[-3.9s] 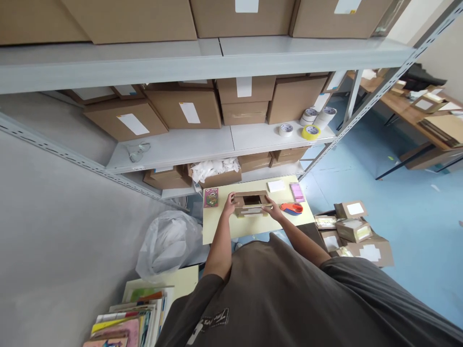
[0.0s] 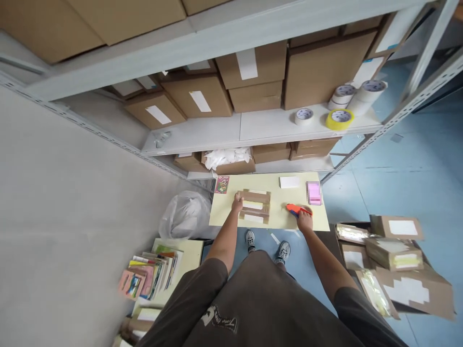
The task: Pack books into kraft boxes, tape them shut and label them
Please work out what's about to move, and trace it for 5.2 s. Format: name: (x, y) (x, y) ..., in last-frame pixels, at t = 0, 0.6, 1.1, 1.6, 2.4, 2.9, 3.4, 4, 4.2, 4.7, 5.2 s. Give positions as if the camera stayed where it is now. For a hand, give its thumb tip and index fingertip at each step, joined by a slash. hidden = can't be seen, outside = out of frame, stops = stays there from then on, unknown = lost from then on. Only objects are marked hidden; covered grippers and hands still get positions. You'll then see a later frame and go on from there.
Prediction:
orange and blue tape dispenser: (298, 210) (255, 200) (254, 200) (253, 201) (256, 198) (256, 197) (254, 198) (257, 198) (257, 198) (252, 196) (252, 198)
left hand: (245, 196)/(238, 193) (245, 193)/(241, 190) (240, 199)/(236, 189) (246, 186)/(248, 191) (236, 191)/(238, 192) (238, 190)/(239, 190) (222, 189)/(226, 192) (239, 188)/(241, 198) (239, 191)/(239, 197) (232, 194)/(236, 198) (237, 196)/(238, 195)
right hand: (295, 214)/(296, 212) (254, 204)/(258, 203) (251, 204)/(257, 202) (252, 206)/(256, 202) (253, 200)/(263, 201) (253, 200)/(263, 200) (251, 201)/(261, 200) (255, 203)/(263, 202) (255, 202)/(263, 202) (250, 201)/(258, 198) (250, 201)/(259, 199)

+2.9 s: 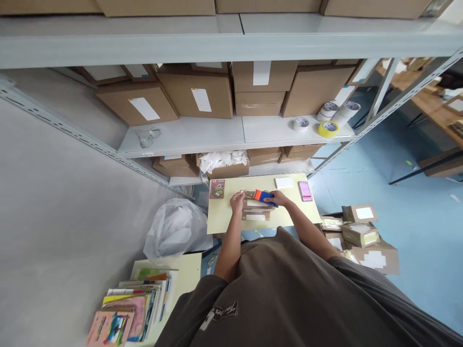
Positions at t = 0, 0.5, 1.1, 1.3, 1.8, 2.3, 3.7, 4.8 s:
small kraft cardboard box: (256, 209) (256, 209) (256, 209) (256, 209) (256, 209) (256, 208) (258, 204) (259, 198)
orange and blue tape dispenser: (265, 197) (261, 198) (265, 198) (265, 198) (258, 197) (258, 199) (281, 204) (304, 210)
left hand: (244, 191)/(243, 192) (226, 192)/(228, 195) (243, 190)/(245, 200) (244, 193)/(244, 199) (234, 197)/(238, 200) (238, 199)/(238, 198) (245, 195)/(243, 196) (243, 193)/(239, 192)
right hand: (263, 199)/(271, 199) (259, 201)/(267, 199) (264, 202)/(270, 201) (264, 202)/(269, 201) (257, 201)/(263, 198) (256, 201)/(263, 199) (279, 205)/(284, 206) (275, 192)/(275, 191)

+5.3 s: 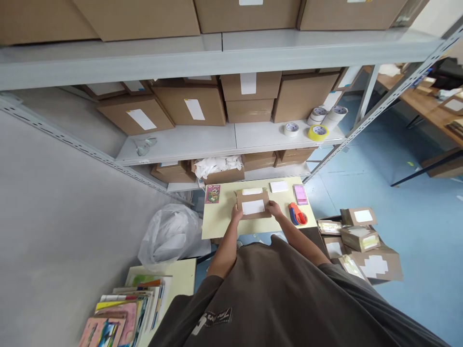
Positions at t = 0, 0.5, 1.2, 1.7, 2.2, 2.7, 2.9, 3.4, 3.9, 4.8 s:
small kraft cardboard box: (252, 203) (251, 195) (254, 198) (256, 182) stops
white foam wrapping sheet: hidden hidden hidden hidden hidden hidden hidden hidden (164, 248) (230, 231)
left hand: (244, 210)/(241, 203) (235, 207)/(233, 199) (244, 212)/(242, 206) (246, 197)/(246, 192) (219, 207)/(217, 198) (174, 252)/(165, 246) (165, 254)/(153, 247) (168, 252)/(158, 244) (172, 248)/(172, 243) (200, 231)/(204, 225)
right hand: (264, 209)/(265, 204) (272, 207)/(270, 197) (261, 212)/(263, 194) (264, 193)/(264, 181) unknown

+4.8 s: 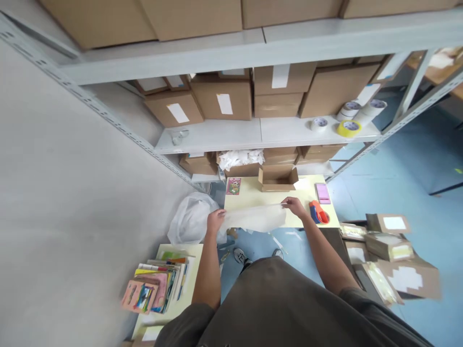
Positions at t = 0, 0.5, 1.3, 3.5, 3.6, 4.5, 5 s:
small pink book: (233, 186) (233, 186) (233, 186) (227, 188) (233, 190) (248, 209) (246, 209)
white foam wrapping sheet: (253, 218) (265, 211) (263, 207) (275, 214) (275, 214) (275, 214) (270, 216)
left hand: (223, 216)/(227, 212) (241, 205)/(240, 199) (246, 200)/(247, 197) (224, 195)/(223, 192) (229, 199)/(229, 196) (244, 216)/(243, 216) (242, 217)/(242, 215)
right hand: (280, 205)/(282, 205) (294, 205)/(293, 202) (280, 219)/(279, 204) (231, 193)/(234, 188) (238, 195)/(240, 192) (255, 224)/(252, 214) (253, 225)/(249, 215)

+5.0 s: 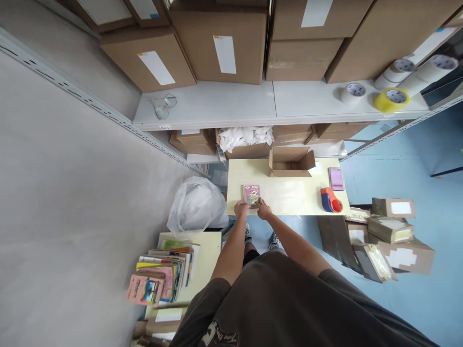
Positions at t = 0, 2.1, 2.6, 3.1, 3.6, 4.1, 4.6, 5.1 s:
small pink book: (252, 196) (273, 194) (273, 196) (285, 195) (260, 193) (235, 173) stops
white foam wrapping sheet: (275, 200) (272, 197) (271, 199) (284, 198) (260, 196) (235, 174) stops
left hand: (247, 204)/(247, 202) (280, 205)/(276, 198) (284, 199)/(281, 196) (285, 199)/(283, 196) (253, 193)/(254, 191) (231, 175)/(232, 171) (263, 164)/(266, 157) (276, 177)/(275, 172)
right hand: (259, 213)/(254, 202) (284, 201)/(282, 196) (279, 201)/(278, 195) (293, 203)/(292, 197) (265, 197)/(264, 193) (240, 180)/(240, 174) (273, 189)/(274, 178) (295, 176)/(295, 163)

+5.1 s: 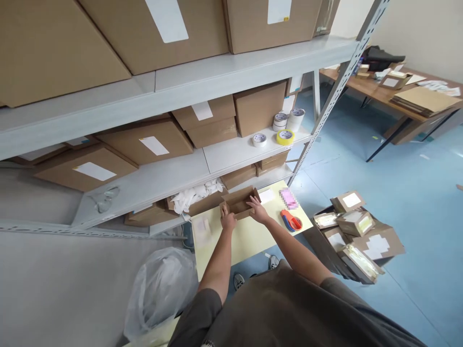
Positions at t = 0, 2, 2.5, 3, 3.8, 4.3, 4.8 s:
small kraft cardboard box: (240, 202) (250, 227) (250, 227) (250, 227) (250, 227) (250, 224) (242, 230)
small pink book: (203, 227) (197, 232) (181, 245) (203, 246) (250, 245) (246, 251) (246, 251)
white foam wrapping sheet: (203, 229) (198, 233) (182, 247) (205, 251) (250, 245) (246, 251) (246, 251)
right hand: (250, 213)/(246, 201) (211, 237)/(212, 229) (202, 246)/(203, 236) (216, 243)/(219, 237) (253, 221)/(247, 213) (269, 225)/(270, 213) (256, 243)/(253, 234)

